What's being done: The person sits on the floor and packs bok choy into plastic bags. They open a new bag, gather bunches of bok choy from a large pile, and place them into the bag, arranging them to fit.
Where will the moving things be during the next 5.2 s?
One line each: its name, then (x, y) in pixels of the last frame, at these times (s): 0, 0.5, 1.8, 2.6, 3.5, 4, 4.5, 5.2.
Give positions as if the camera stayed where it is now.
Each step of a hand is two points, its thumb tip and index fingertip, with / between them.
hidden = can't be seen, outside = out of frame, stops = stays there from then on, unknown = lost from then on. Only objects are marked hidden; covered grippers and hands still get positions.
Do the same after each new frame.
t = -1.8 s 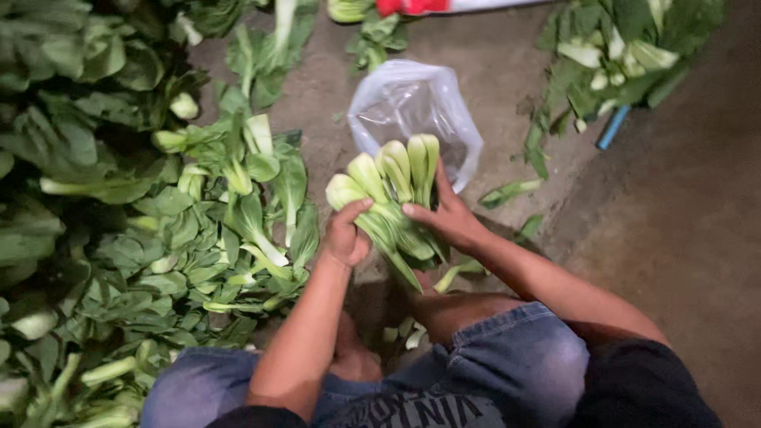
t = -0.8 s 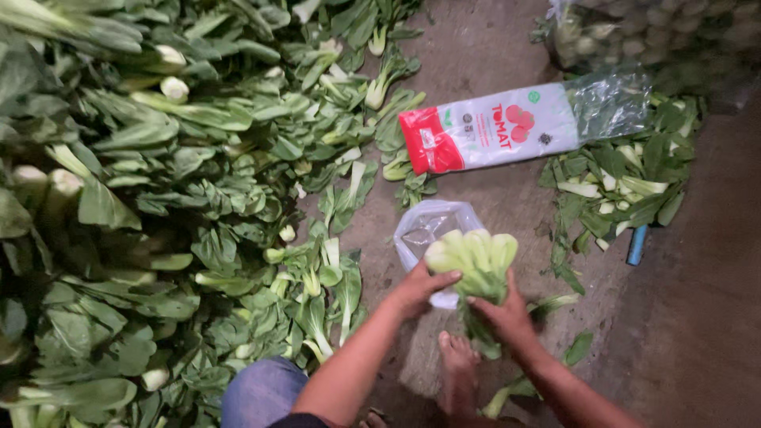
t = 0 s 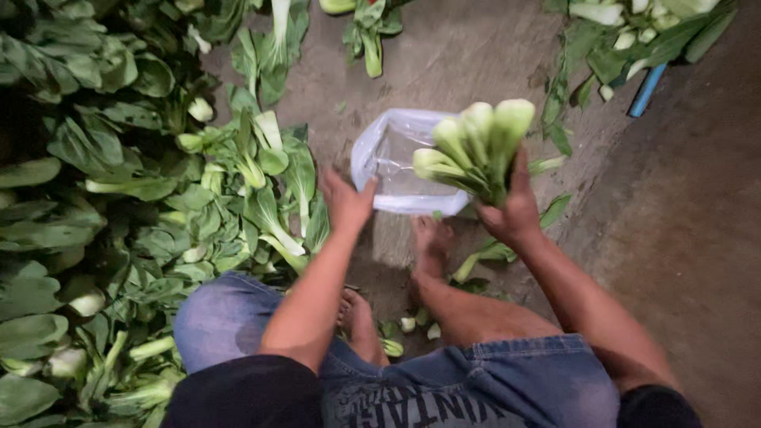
bunch of bok choy: (478, 152) (407, 167) (408, 164) (405, 169) (410, 158) (404, 158) (397, 167) (399, 168)
left hand: (377, 183)/(334, 173) (366, 169)/(350, 152) (365, 141)/(359, 139) (367, 138)/(357, 133) (369, 203)/(352, 185) (370, 209)/(352, 191) (367, 160)/(351, 145) (349, 137)/(344, 134)
right hand: (473, 196)/(521, 144) (434, 204)/(434, 146) (392, 161)/(394, 108) (380, 171)/(374, 120) (398, 211)/(387, 193) (388, 213)/(387, 191) (386, 164)/(384, 139) (384, 172)/(373, 142)

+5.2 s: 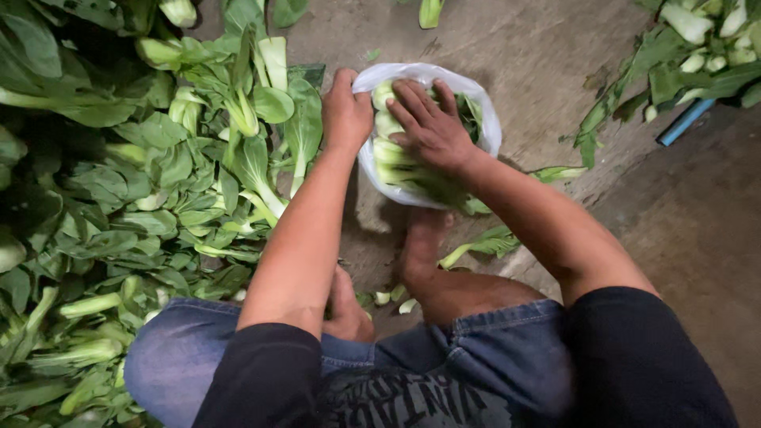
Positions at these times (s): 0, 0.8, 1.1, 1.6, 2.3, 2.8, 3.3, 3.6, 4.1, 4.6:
clear plastic bag: (428, 133) (426, 133) (446, 114) (406, 138) stops
bunch of bok choy: (419, 140) (423, 132) (446, 118) (408, 150) (360, 183) stops
bunch of bok choy: hidden hidden hidden hidden (281, 133) (281, 142) (215, 214) (211, 224) (223, 201) (161, 247)
left hand: (361, 83)/(355, 78) (379, 169)/(366, 162) (396, 139)/(375, 111) outside/(6, 29) (305, 186)/(299, 156) (265, 141)/(248, 133) (204, 202)/(159, 184) (192, 209)/(157, 177) (182, 217)/(164, 147) (119, 283)/(112, 194)
right hand: (396, 137)/(392, 99) (406, 164)/(383, 139) (418, 133)/(416, 103) (413, 144)/(415, 101) (373, 108)/(372, 86) (293, 154)/(274, 111) outside outside (194, 180)/(152, 135) outside

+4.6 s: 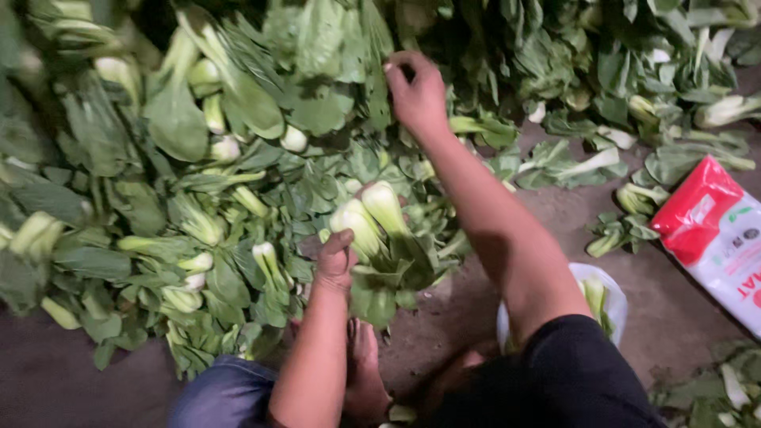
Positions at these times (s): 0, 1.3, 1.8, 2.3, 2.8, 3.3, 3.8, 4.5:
bunch of bok choy: (378, 238) (433, 224) (381, 262) (352, 233) (284, 202) (271, 198) (471, 223) outside
left hand: (351, 235)/(377, 187) (381, 219)/(443, 155) (355, 237)/(381, 205) (330, 220)/(361, 194) (252, 215)/(291, 166) (233, 236)/(276, 171) (420, 237)/(466, 181) (641, 382)/(668, 316)
right hand: (394, 71)/(401, 58) (507, 204)/(547, 148) (421, 235)/(457, 206) (386, 206)/(425, 171) (379, 91)/(387, 75) (395, 135)/(408, 77) (532, 225)/(600, 189) outside

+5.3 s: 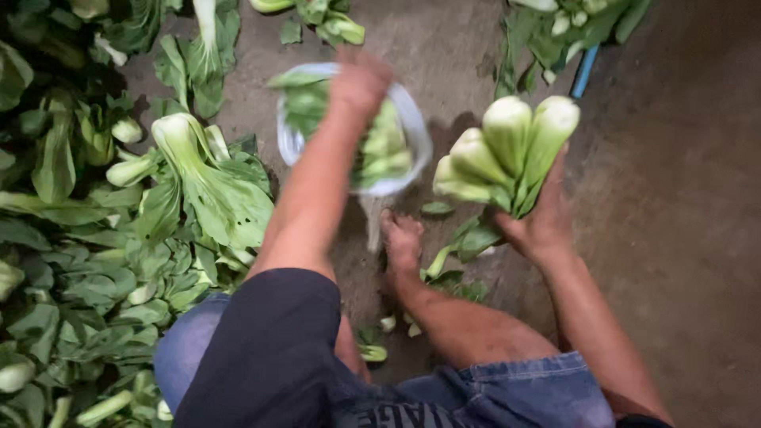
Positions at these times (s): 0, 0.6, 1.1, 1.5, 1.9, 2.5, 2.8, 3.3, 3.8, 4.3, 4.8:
clear plastic bag: (354, 128) (373, 141) (365, 148) (362, 147) (372, 145) stops
bunch of bok choy: (357, 133) (343, 121) (343, 121) (343, 121) (343, 121) hidden hidden hidden hidden hidden hidden
bunch of bok choy: (505, 160) (377, 153) (376, 160) (374, 159) (375, 162) (373, 153) (355, 142) (350, 143) (342, 152) (342, 158) (346, 153)
left hand: (374, 82)/(378, 67) (315, 123)/(301, 106) (299, 130)/(283, 110) (309, 147)/(277, 138) (296, 103)/(290, 87) (311, 158)/(299, 151) (303, 149)/(295, 148) (306, 132)/(298, 115) (301, 130)/(294, 115) (312, 109)/(315, 96) (319, 106)/(315, 94)
right hand: (498, 207)/(568, 143) (406, 192)/(413, 127) (409, 179)/(398, 134) (402, 193)/(399, 128) (409, 186)/(398, 135) (390, 193)/(404, 123) (373, 173)/(380, 110) (364, 178)/(384, 110) (346, 194)/(370, 124) (343, 144)/(355, 89) (348, 116)/(351, 78)

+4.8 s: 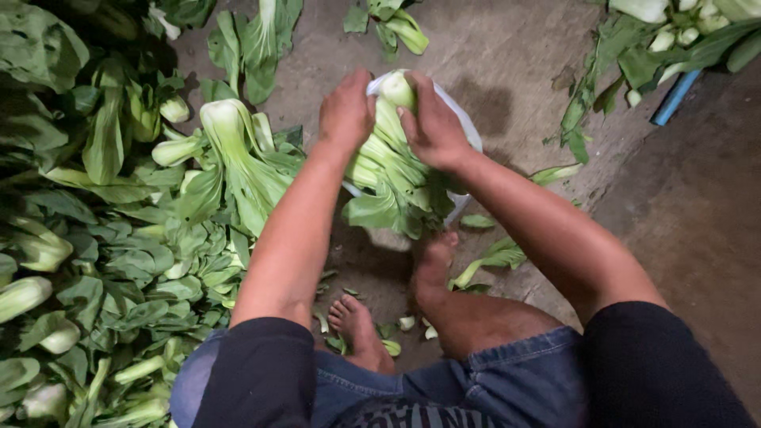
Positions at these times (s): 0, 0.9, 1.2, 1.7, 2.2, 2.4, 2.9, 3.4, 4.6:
clear plastic bag: (416, 143) (410, 144) (417, 149) (419, 162) (421, 168) (423, 168) (420, 169) (416, 170) (414, 167)
bunch of bok choy: (392, 155) (389, 167) (396, 172) (401, 182) (404, 192) (404, 191) (402, 189) (413, 179) (414, 169)
left hand: (369, 95)/(366, 82) (374, 106)/(370, 98) (382, 114)/(376, 108) (373, 122)/(371, 102) (381, 120)/(380, 111) (384, 116)/(384, 108) (378, 123)/(377, 107) (348, 151)/(342, 139) (349, 170)/(339, 151)
right hand: (401, 114)/(410, 74) (408, 116)/(416, 90) (396, 140)/(414, 97) (399, 178)/(413, 135) (401, 178)/(415, 125) (401, 168)/(424, 118) (415, 146)/(426, 118) (370, 217)/(375, 176) (366, 208)/(386, 190)

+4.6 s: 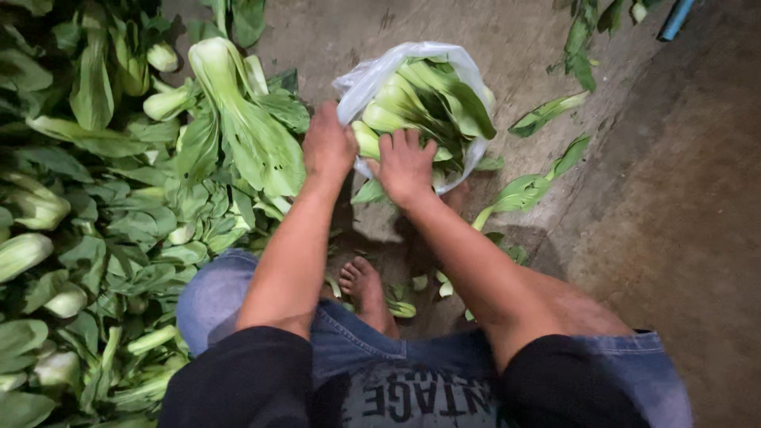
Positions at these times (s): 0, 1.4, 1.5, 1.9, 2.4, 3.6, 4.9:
clear plastic bag: (414, 117) (420, 110) (423, 109) (423, 110) (425, 107) (423, 101) (422, 108)
bunch of bok choy: (414, 119) (404, 132) (407, 131) (408, 132) (410, 127) (418, 105) (421, 111)
left hand: (347, 126)/(335, 106) (357, 96)/(339, 60) (352, 95)/(336, 58) (348, 97)/(331, 58) (354, 100)/(323, 71) (359, 156)/(347, 142) (371, 154)/(352, 148)
right hand: (368, 164)/(386, 144) (402, 144)/(411, 91) (404, 142)/(411, 91) (414, 136)/(416, 91) (407, 136)/(414, 86) (391, 147)/(390, 123) (416, 221)/(402, 196)

